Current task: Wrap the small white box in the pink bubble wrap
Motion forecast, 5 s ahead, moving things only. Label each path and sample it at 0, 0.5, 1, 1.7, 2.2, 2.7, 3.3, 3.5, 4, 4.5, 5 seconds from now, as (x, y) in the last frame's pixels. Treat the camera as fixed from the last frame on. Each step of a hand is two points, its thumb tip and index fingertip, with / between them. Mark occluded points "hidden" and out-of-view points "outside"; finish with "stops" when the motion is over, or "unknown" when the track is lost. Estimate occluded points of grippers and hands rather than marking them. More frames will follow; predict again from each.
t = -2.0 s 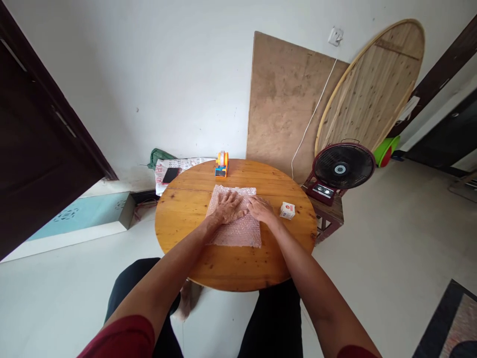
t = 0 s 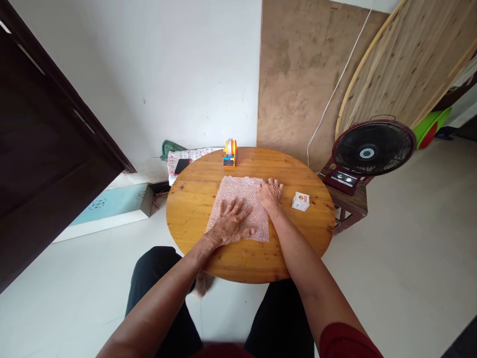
small white box: (300, 201) (300, 201) (299, 202) (250, 244) (250, 224) (251, 203) (244, 208) stops
right hand: (261, 186)/(262, 184) (264, 183)/(264, 181) (299, 208)/(299, 191) (259, 253)/(243, 235) (255, 230)/(244, 216) (251, 206)/(247, 196) (246, 215)/(243, 197) (247, 214)/(244, 200) (246, 214)/(243, 203) (246, 213)/(244, 201) (247, 211)/(243, 197)

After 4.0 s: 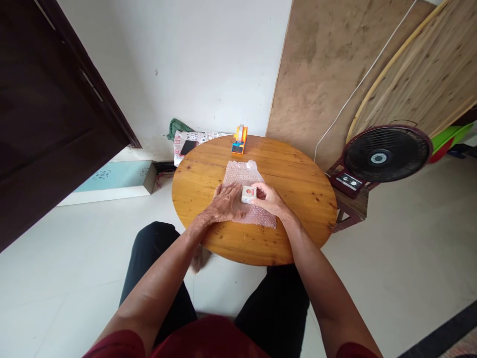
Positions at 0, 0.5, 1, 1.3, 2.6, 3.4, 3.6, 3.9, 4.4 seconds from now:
left hand: (244, 215)/(242, 185) (243, 216)/(243, 186) (243, 217)/(244, 186) (243, 216)/(244, 186) (245, 202)/(245, 202) (252, 189)/(248, 190) (252, 192)/(246, 193) stops
right hand: (252, 202)/(250, 190) (252, 200)/(251, 188) (253, 199)/(250, 185) (253, 199)/(251, 185) (255, 193)/(252, 183) (259, 191)/(259, 192) (258, 194)/(261, 196) (258, 195)/(262, 198) (255, 195)/(257, 195)

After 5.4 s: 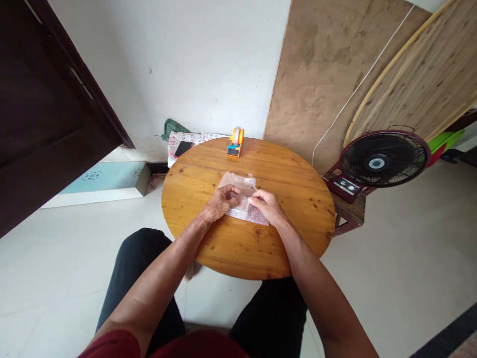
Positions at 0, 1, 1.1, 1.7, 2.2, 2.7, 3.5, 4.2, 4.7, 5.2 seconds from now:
left hand: (242, 201)/(240, 194) (241, 199)/(238, 195) (238, 200)/(236, 195) (222, 197)/(213, 190) (235, 202)/(220, 202) (235, 203)/(226, 202) (243, 200)/(237, 199) (239, 207)/(241, 207) stops
right hand: (248, 199)/(252, 203) (247, 204)/(242, 204) (247, 204)/(242, 204) (248, 203)/(243, 204) (248, 203)/(242, 204) (246, 203)/(242, 204) (246, 203)/(242, 205) (248, 204)/(244, 205) (253, 200)/(250, 195) (254, 209)/(255, 211)

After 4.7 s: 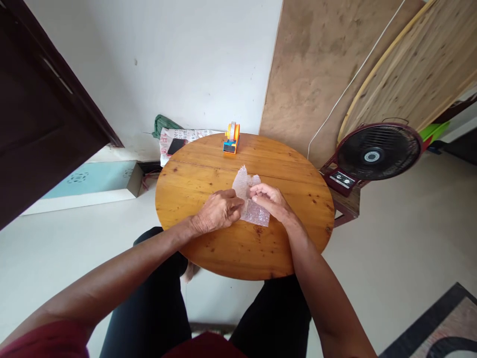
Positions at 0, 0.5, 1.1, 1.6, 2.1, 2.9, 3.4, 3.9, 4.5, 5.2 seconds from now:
pink bubble wrap sheet: (248, 199) (246, 198) (245, 198) (245, 195) (241, 194) (236, 193) (237, 194) (240, 195) stops
left hand: (238, 209)/(243, 207) (237, 209)/(244, 205) (237, 211)/(243, 208) (238, 211)/(244, 206) (237, 210)/(245, 207) (233, 205)/(233, 203) (239, 206)/(230, 208) (238, 206)/(235, 204) (238, 206)/(241, 197) (238, 206)/(250, 190)
right hand: (252, 199)/(249, 193) (254, 208)/(255, 210) (255, 209)/(260, 214) (254, 205)/(257, 206) (246, 197)/(250, 192) (245, 202)/(246, 185) (245, 205)/(239, 187) (262, 193)/(259, 190) (261, 186)/(254, 188) (250, 184)/(245, 180)

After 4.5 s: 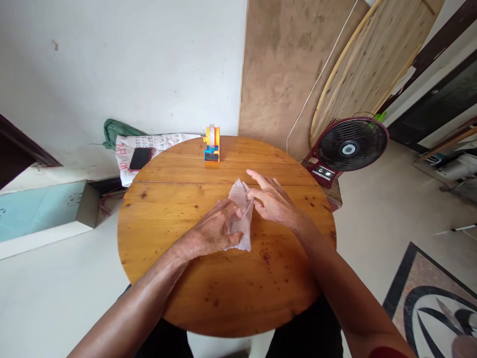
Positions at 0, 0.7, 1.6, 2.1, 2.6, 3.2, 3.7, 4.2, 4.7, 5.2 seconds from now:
left hand: (237, 233)/(240, 221) (238, 233)/(249, 210) (237, 233)/(243, 213) (238, 233)/(244, 216) (239, 233)/(242, 209) (239, 232)/(247, 226) (236, 233)/(252, 224) (236, 233)/(249, 223) (237, 232)/(242, 221) (237, 231)/(237, 220)
right hand: (259, 201)/(252, 205) (244, 199)/(238, 194) (246, 193)/(246, 196) (241, 197)/(242, 199) (242, 198)/(245, 202) (242, 198)/(244, 203) (241, 198)/(243, 200) (242, 195)/(241, 192) (242, 197)/(240, 192) (245, 212)/(249, 209)

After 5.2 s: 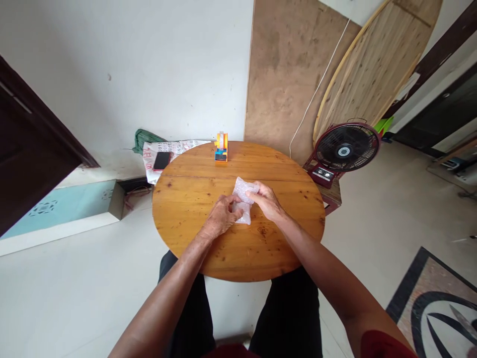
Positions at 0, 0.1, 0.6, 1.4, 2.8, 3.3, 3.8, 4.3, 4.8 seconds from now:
pink bubble wrap sheet: (244, 200) (243, 201) (241, 210) (242, 216) (243, 192) (242, 193) (243, 192) (245, 198) (246, 201)
left hand: (240, 211)/(241, 203) (240, 211)/(237, 200) (240, 212)/(238, 201) (236, 216)/(241, 210) (248, 188)/(247, 189) (247, 191)/(250, 186) (248, 196)/(251, 188) (250, 201)/(253, 194) (252, 206)/(255, 197)
right hand: (246, 193)/(250, 192) (245, 196)/(251, 196) (246, 210)/(243, 209) (250, 219)/(241, 215) (247, 194)/(243, 187) (247, 191)/(244, 192) (246, 196)/(243, 188) (252, 190)/(250, 183) (259, 187)/(256, 188)

